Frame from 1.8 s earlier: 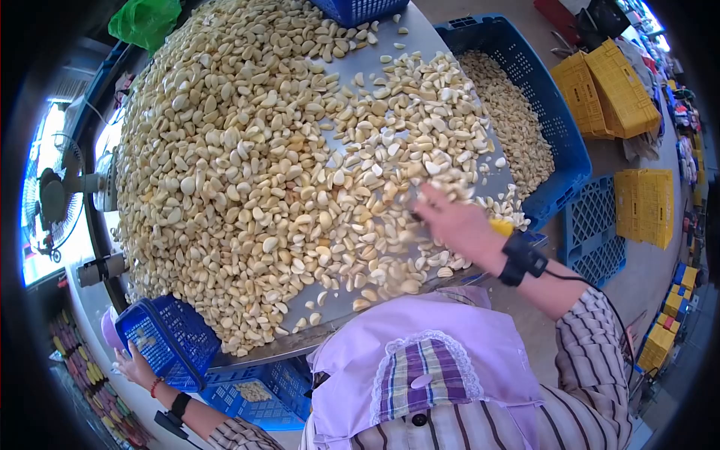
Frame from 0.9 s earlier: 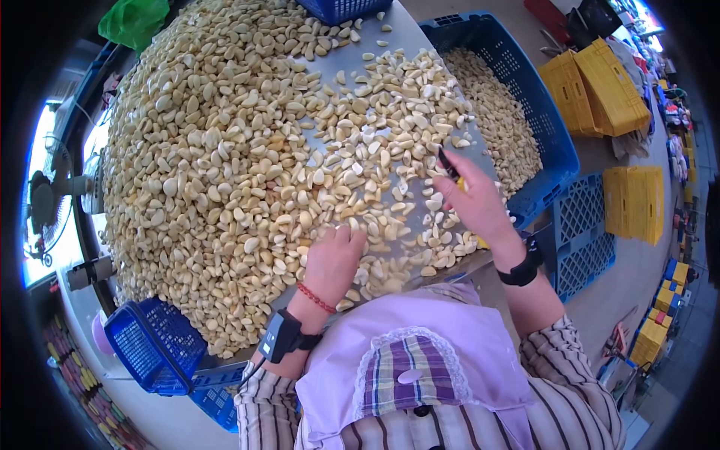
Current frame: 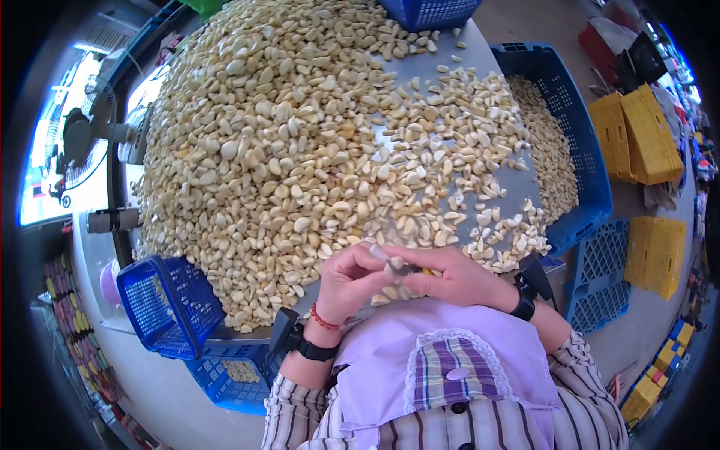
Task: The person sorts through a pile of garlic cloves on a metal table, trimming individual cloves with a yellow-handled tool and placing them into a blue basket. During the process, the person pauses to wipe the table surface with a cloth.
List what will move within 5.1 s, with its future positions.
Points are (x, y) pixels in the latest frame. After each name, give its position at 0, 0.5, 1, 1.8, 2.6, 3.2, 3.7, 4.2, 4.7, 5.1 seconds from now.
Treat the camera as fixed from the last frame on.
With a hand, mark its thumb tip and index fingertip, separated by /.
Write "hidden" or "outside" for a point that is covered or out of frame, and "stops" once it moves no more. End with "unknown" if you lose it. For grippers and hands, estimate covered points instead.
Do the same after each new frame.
yellow-handled utility knife: (429, 271) (399, 249) (397, 241) (401, 248) (468, 221) (440, 244) (427, 251) (443, 245) (420, 250) (445, 239)
peeled garlic clove: (395, 265) (368, 239) hidden hidden hidden hidden hidden hidden hidden hidden
peeled garlic clove: hidden hidden (310, 224) (276, 263) hidden hidden hidden hidden hidden hidden
peeled garlic clove: hidden hidden hidden hidden hidden (327, 171) (339, 237) hidden hidden hidden
peeled garlic clove: hidden hidden hidden hidden hidden hidden hidden (356, 179) (384, 219) hidden
left hand: (390, 276)/(380, 271) (364, 248)/(359, 242) (304, 235)/(301, 223) (281, 265)/(297, 257) (382, 232)/(390, 219) (323, 181)/(316, 177) (345, 234)/(353, 229) (346, 182)/(350, 180) (366, 220)/(366, 216) (347, 180)/(349, 181)
right hand: (408, 284)/(387, 251) (384, 253)/(374, 234) (375, 237)/(372, 214) (377, 245)/(362, 221) (482, 172)/(450, 165) (428, 204)/(414, 194) (403, 226)/(392, 203) (421, 219)/(413, 196) (397, 241)/(381, 204) (430, 204)/(413, 179)

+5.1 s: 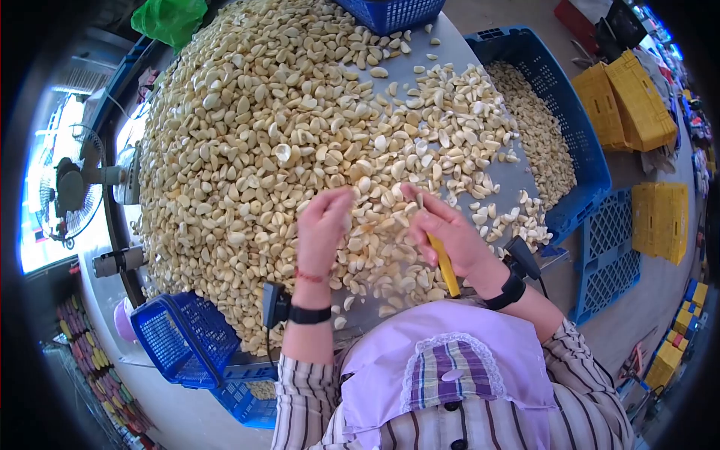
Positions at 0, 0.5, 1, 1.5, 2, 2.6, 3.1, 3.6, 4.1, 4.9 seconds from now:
yellow-handled utility knife: (439, 250) (423, 238) (413, 248) (447, 246) (428, 248) (469, 228) (467, 229) (441, 233) (442, 243) (473, 246)
peeled garlic clove: hidden (370, 212) (377, 239) hidden hidden hidden hidden hidden hidden hidden
peeled garlic clove: hidden hidden hidden (368, 177) (389, 226) hidden hidden hidden hidden hidden
peeled garlic clove: hidden hidden hidden hidden hidden hidden (396, 176) (406, 222) (401, 230) hidden
left hand: (336, 202)/(339, 202) (360, 223)/(360, 210) (369, 252)/(366, 239) (366, 181)/(361, 177) (386, 240)/(380, 222) (400, 173)/(391, 162) (403, 183)/(403, 170) (409, 234)/(399, 215) (399, 234)/(396, 231) (399, 209)/(394, 206)
right hand: (419, 218)/(401, 193) (406, 238)/(397, 202) (395, 256)/(378, 220) (427, 217)/(421, 179) (404, 244)/(390, 208) (460, 187)/(445, 168) (455, 196)/(440, 174) (424, 237)/(408, 199) (425, 250)/(412, 202) (460, 219)/(449, 188)

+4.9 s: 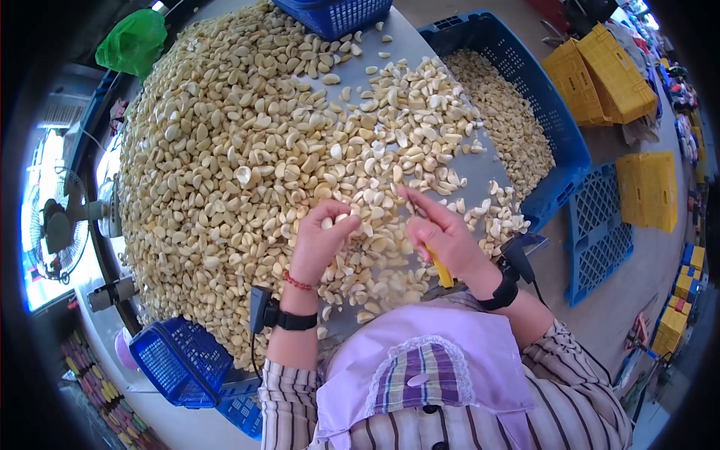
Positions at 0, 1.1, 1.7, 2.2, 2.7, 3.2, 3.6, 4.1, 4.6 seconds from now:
yellow-handled utility knife: (433, 250) (424, 256) (410, 222) (438, 241) stops
left hand: (357, 218)/(352, 216) (267, 298)/(262, 278) (158, 343)/(141, 313) (274, 360)/(253, 257) (326, 335)/(255, 265) (274, 373)/(235, 316) outside outside outside
right hand: (416, 223)/(404, 191) (391, 244)/(379, 208) (384, 233)/(388, 195) (310, 281)/(290, 265) (308, 286)/(283, 273) (321, 325)/(305, 290) outside/(304, 442) outside outside

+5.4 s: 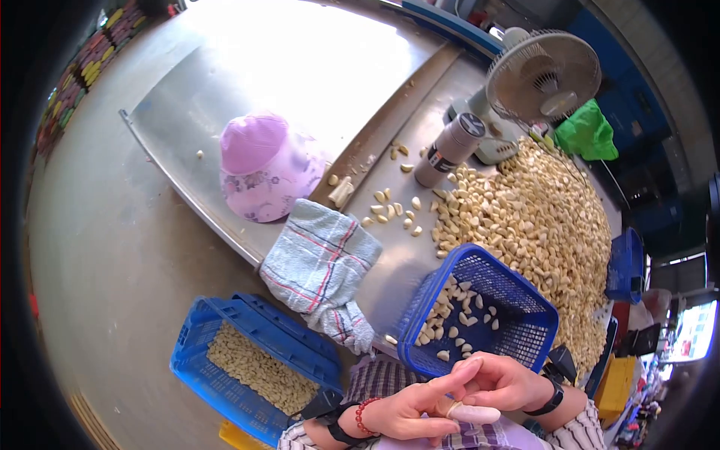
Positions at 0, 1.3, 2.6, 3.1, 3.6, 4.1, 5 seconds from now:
light blue plaid cloth: (321, 268) (294, 279) (344, 259) (329, 296) stops
purple floral sun hat: (268, 165) (268, 165) (268, 165) (271, 157) (265, 151) stops
left hand: (454, 415)/(471, 358) (249, 278)/(247, 260) (350, 295)/(355, 264) (282, 209)/(288, 170) (277, 194)/(270, 166) (265, 183)/(258, 164) (245, 164)/(232, 143)
right hand: (467, 401)/(454, 380) (497, 268)/(491, 264) (469, 261)/(460, 263) (486, 253)/(477, 253) (350, 146)/(352, 145) (320, 151)/(322, 150) (317, 135)/(321, 136)

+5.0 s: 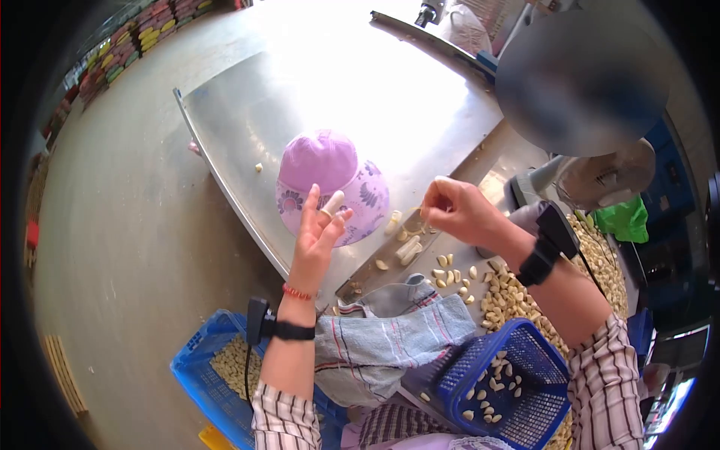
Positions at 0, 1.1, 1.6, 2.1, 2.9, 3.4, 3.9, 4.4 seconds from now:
left hand: (341, 220)/(323, 188) (610, 446)/(621, 425) (603, 430)/(613, 421) (610, 429)/(620, 410) (605, 432)/(613, 423) (586, 443)/(586, 435) (583, 397)/(589, 390) (580, 397)/(578, 396)
right hand: (429, 213)/(430, 212) (600, 439)/(601, 435) (612, 429)/(615, 428) (603, 429)/(602, 426) (608, 432)/(607, 433) (585, 439)/(582, 438) (584, 415)/(586, 411) (578, 414)/(582, 407)

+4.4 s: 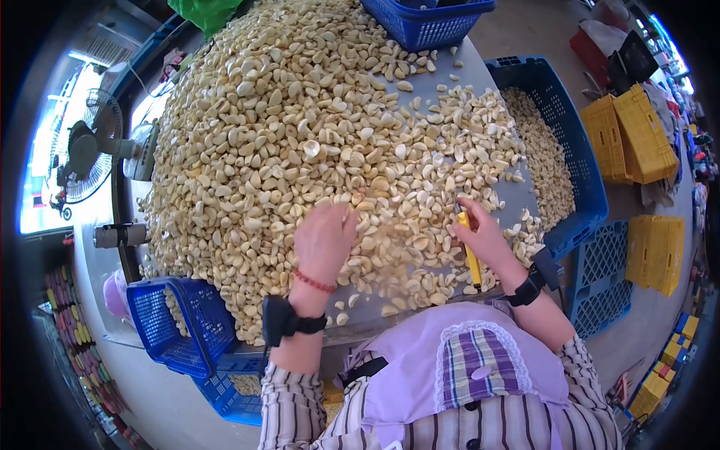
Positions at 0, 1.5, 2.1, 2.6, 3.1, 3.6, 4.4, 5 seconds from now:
yellow-handled utility knife: (469, 247) (548, 206) (538, 221) (535, 219) (530, 219) (539, 217) (553, 207) (552, 195)
peeled garlic clove: hidden hidden (510, 173) (479, 159) hidden hidden hidden hidden
left hand: (355, 221)/(348, 222) (489, 255)/(502, 236) (507, 179)/(504, 174) (500, 163)/(497, 156) (480, 143)/(486, 147) (509, 161)/(507, 152) (491, 142)/(491, 148) (507, 169)/(518, 158)
right hand: (455, 224)/(459, 198) (573, 169)/(554, 162) (557, 185)/(543, 174) (547, 182)/(534, 173) (544, 183)/(531, 173) (555, 186)/(545, 173) (573, 174)/(560, 165) (568, 159)/(554, 152)

